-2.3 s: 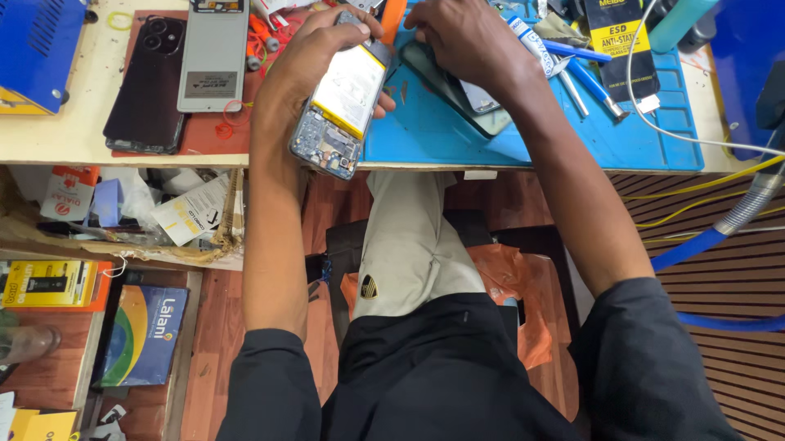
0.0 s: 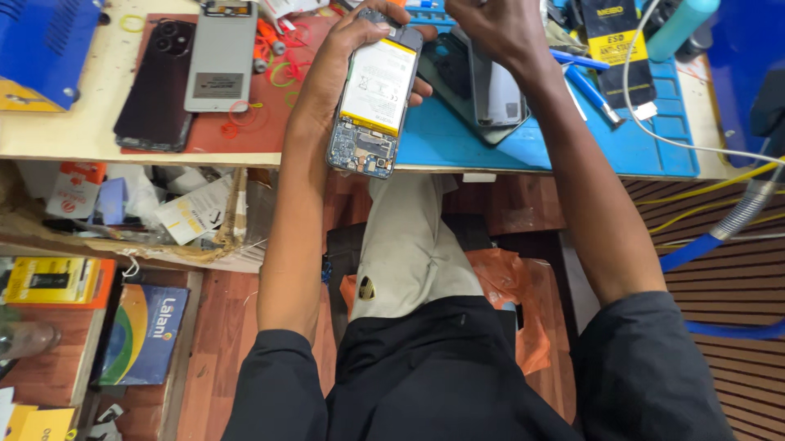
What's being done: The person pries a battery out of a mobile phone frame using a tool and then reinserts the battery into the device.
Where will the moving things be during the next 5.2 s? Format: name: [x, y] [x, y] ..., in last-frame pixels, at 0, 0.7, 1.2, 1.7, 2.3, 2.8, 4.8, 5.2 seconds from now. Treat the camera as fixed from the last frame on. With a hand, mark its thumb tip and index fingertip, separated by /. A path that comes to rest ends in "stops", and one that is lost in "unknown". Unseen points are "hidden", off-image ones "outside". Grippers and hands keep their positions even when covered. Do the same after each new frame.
opened phone frame with yellow-edged battery: [375, 96] [456, 117] [454, 116] [455, 116] [456, 119] [452, 116] [445, 112] [445, 112]
small black plastic phone cover plate: [396, 32] [486, 53] [484, 54] [483, 56] [487, 61] [482, 58] [467, 51] [470, 50]
left hand: [380, 28]/[401, 16] [481, 57]/[488, 36] [481, 60]/[486, 37] [481, 62]/[486, 39] [482, 65]/[484, 40] [472, 64]/[478, 33] [454, 56]/[470, 33] [451, 51]/[469, 32]
right hand: [452, 3]/[461, 1] [498, 45]/[504, 38] [495, 51]/[501, 43] [493, 55]/[495, 50] [499, 54]/[496, 49] [492, 50]/[490, 51] [566, 16]/[543, 17] [563, 38]/[563, 30]

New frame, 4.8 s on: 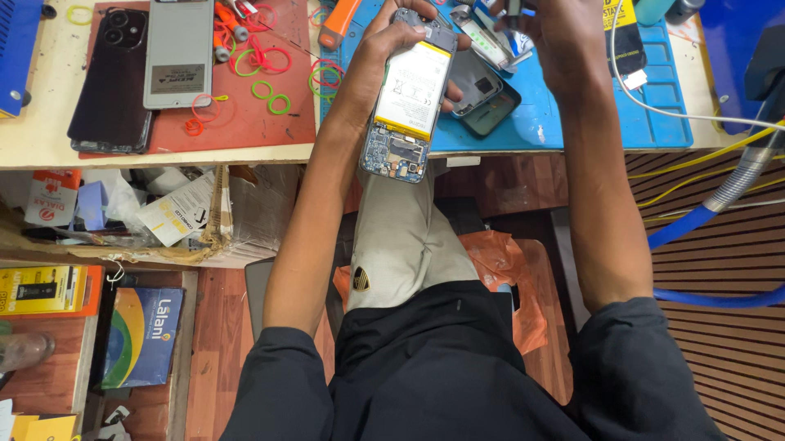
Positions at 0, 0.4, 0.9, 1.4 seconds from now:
left hand: [414, 35]/[429, 10] [410, 30]/[429, 9] outside/[431, 15] outside/[452, 29]
right hand: outside [529, 9]/[529, 1] [480, 13]/[487, 1] [441, 47]/[439, 23]

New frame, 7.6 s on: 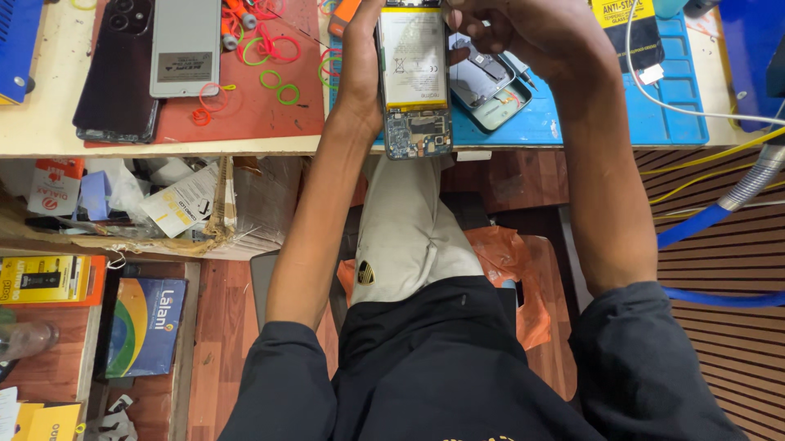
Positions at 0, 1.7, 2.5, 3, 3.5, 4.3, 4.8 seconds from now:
opened phone frame with yellow-edged battery: [415, 71] [442, 13] [439, 13] [423, 15] [432, 32] [435, 34] [457, 36]
left hand: outside [396, 9]/outside [383, 17]/outside [398, 0]/outside [431, 23]/outside [398, 2]/outside [420, 14]/outside
right hand: outside/[464, 15] [477, 14]/[480, 4] [489, 24]/[478, 18] unknown

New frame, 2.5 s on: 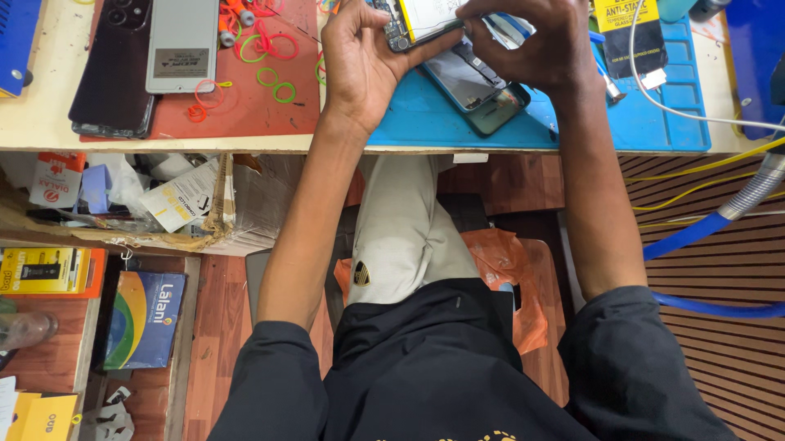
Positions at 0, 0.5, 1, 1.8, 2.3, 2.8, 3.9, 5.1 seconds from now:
opened phone frame with yellow-edged battery: [434, 12] [419, 14] [427, 32] [431, 33] [453, 36] stops
left hand: [378, 15]/outside outside [426, 22]/outside [392, 1]/outside [415, 12]/outside stops

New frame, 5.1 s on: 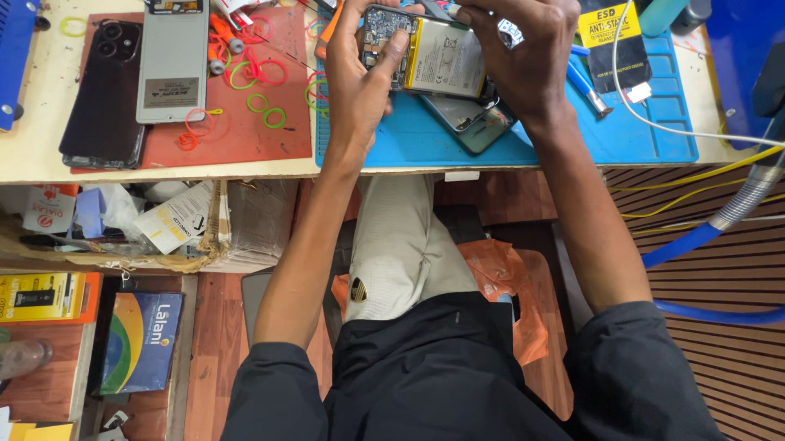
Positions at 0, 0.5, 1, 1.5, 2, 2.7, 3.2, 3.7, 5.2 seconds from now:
opened phone frame with yellow-edged battery: [442, 56] [440, 55] [440, 55] [441, 54] [444, 55] [445, 56] [450, 43] [448, 48] [465, 43]
thin metal pry tool: [444, 18] [440, 18] [438, 19] [437, 16] [439, 13] [437, 13] outside [446, 6] hidden
left hand: [404, 37]/[393, 8] [412, 38]/outside [369, 28]/outside [357, 2]/[390, 1] outside/[401, 4] outside/[402, 4] outside outside/[390, 18] outside
right hand: [470, 11]/outside [464, 20]/[457, 5] [464, 25]/[456, 13] [462, 22]/[457, 15] [468, 20]/[468, 12] [463, 21]/[464, 14] [472, 11]/[471, 2] [474, 18]/[470, 10] [384, 165]/[373, 164]

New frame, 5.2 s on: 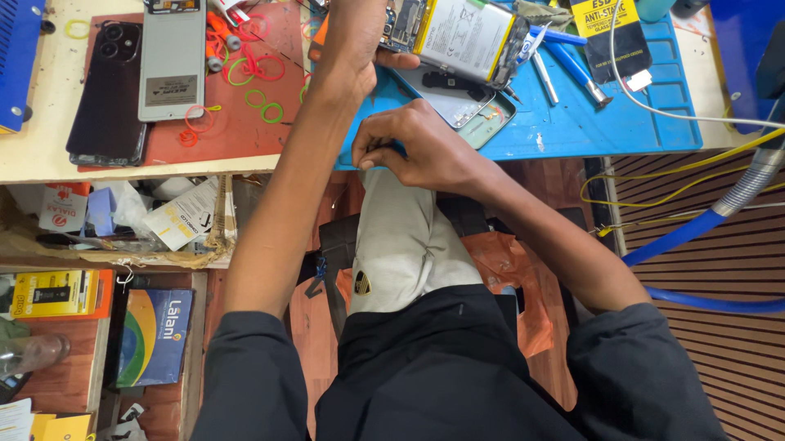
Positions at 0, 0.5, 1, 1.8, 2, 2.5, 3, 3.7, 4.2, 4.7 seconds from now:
left hand: outside outside outside outside/[385, 1] outside/[386, 3] outside/[394, 0] outside/[406, 3] outside outside outside/[412, 1]

